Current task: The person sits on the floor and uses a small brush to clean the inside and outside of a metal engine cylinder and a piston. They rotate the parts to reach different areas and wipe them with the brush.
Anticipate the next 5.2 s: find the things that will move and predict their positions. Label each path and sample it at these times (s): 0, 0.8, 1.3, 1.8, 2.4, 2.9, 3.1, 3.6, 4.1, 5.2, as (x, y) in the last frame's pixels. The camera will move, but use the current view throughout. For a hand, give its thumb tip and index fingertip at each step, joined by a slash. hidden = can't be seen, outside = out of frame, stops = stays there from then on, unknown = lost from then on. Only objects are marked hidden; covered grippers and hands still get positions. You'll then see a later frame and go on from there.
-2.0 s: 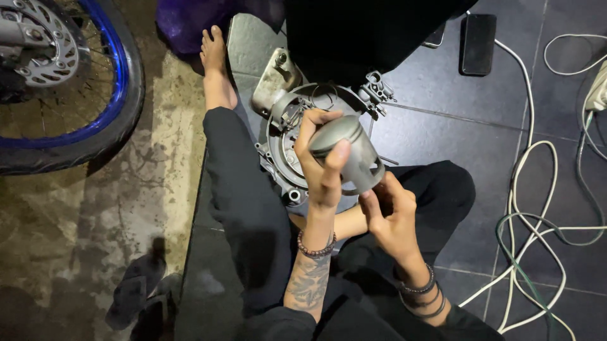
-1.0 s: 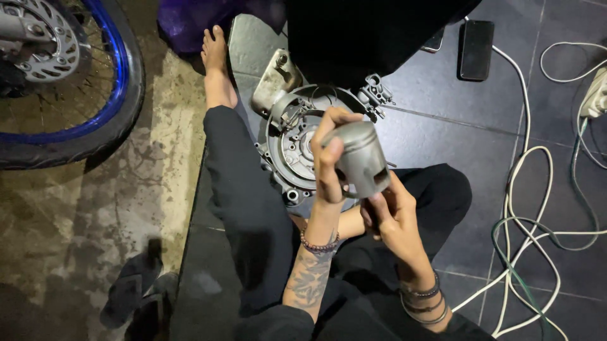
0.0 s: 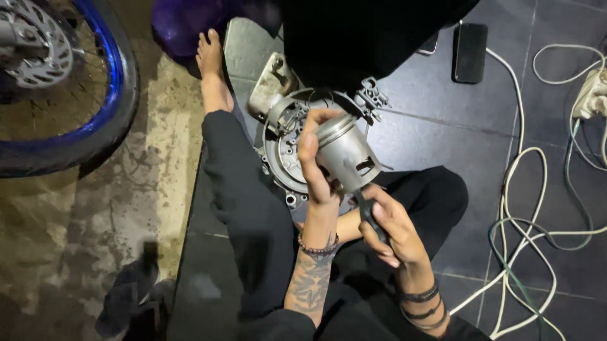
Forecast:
silver metal piston: (347, 153) (355, 154) (345, 150) (349, 152) (356, 158) (340, 150) (346, 148) (343, 149) (325, 149) (338, 169)
small black brush: (370, 217) (380, 211) (370, 211) (385, 195) (379, 196) (374, 197) (381, 193) (374, 193) (379, 183) (417, 172)
left hand: (306, 132)/(340, 114) (334, 136)/(345, 105) (328, 134)/(323, 103) (358, 142)/(341, 110) (362, 149)/(354, 110) (349, 137)/(334, 103) (360, 137)/(335, 105) (360, 138)/(331, 104) (304, 134)/(307, 93) (332, 160)/(328, 120)
right hand: (383, 205)/(361, 198) (389, 200)/(371, 191) (385, 215)/(369, 202) (367, 190)/(371, 182) (364, 188)/(364, 183) (357, 190)/(360, 187) (361, 179)/(364, 176) (357, 181)/(360, 179) (383, 194)/(382, 186) (388, 162)/(406, 182)

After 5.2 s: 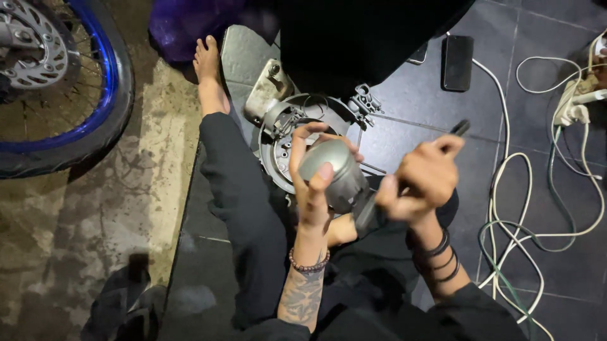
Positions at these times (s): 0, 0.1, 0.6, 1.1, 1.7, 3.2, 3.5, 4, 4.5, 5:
silver metal piston: (334, 175) (333, 174) (335, 182) (340, 185) (339, 183) (363, 180) (343, 177) (348, 168) (347, 176) (353, 180)
small black brush: (411, 178) (404, 181) (404, 180) (408, 181) (401, 181) (447, 140) (435, 150) (421, 146) (399, 183) (404, 188)
left hand: (329, 167)/(323, 127) (324, 165)/(320, 127) (323, 182)/(328, 130) (322, 187)/(336, 127) (337, 191)/(336, 129) (341, 187)/(334, 121) (318, 178)/(351, 131) (320, 171)/(324, 121) (326, 163)/(342, 128) (333, 177)/(355, 144)
right hand: (382, 169)/(400, 187) (372, 182)/(391, 199) (385, 170)/(401, 187) (391, 167)/(406, 188) (385, 167)/(399, 188) (433, 124)/(440, 149) (414, 136)/(423, 158) (427, 152)/(418, 134) (389, 189)/(392, 181) (398, 190)/(398, 186)

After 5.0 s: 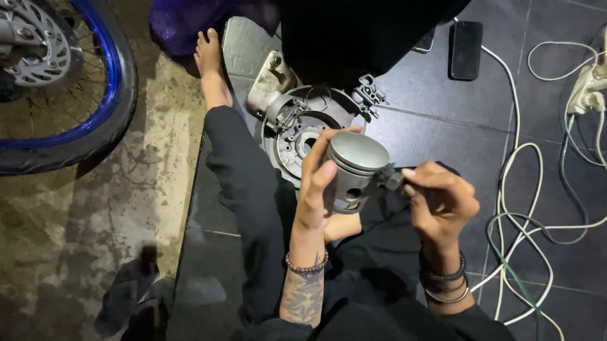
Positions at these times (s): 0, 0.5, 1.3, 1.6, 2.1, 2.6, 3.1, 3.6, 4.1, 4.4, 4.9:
silver metal piston: (355, 171) (346, 168) (348, 169) (334, 162) (349, 170) (358, 171) (360, 171) (365, 172) (351, 183) (352, 183) (357, 184)
small black brush: (408, 180) (397, 186) (403, 171) (390, 179) (408, 170) (415, 171) (420, 182) (419, 184) (435, 173) (421, 187) (440, 165)
left hand: (334, 168)/(357, 135) (323, 158)/(351, 129) (327, 159)/(353, 127) (310, 154)/(336, 124) (328, 163)/(355, 138) (338, 174)/(356, 134) (342, 184)/(349, 130) (358, 190)/(354, 132) (360, 214)/(361, 142) (338, 203)/(364, 138) (334, 194)/(366, 142)
right hand: (402, 183)/(402, 178) (391, 185)/(394, 181) (394, 173)/(394, 167) (376, 184)/(375, 181) (392, 176)/(392, 176) (401, 178)/(403, 174) (399, 191)/(401, 186) (395, 197)/(395, 191) (387, 209)/(403, 176) (375, 234)/(393, 190) (385, 212)/(411, 172)

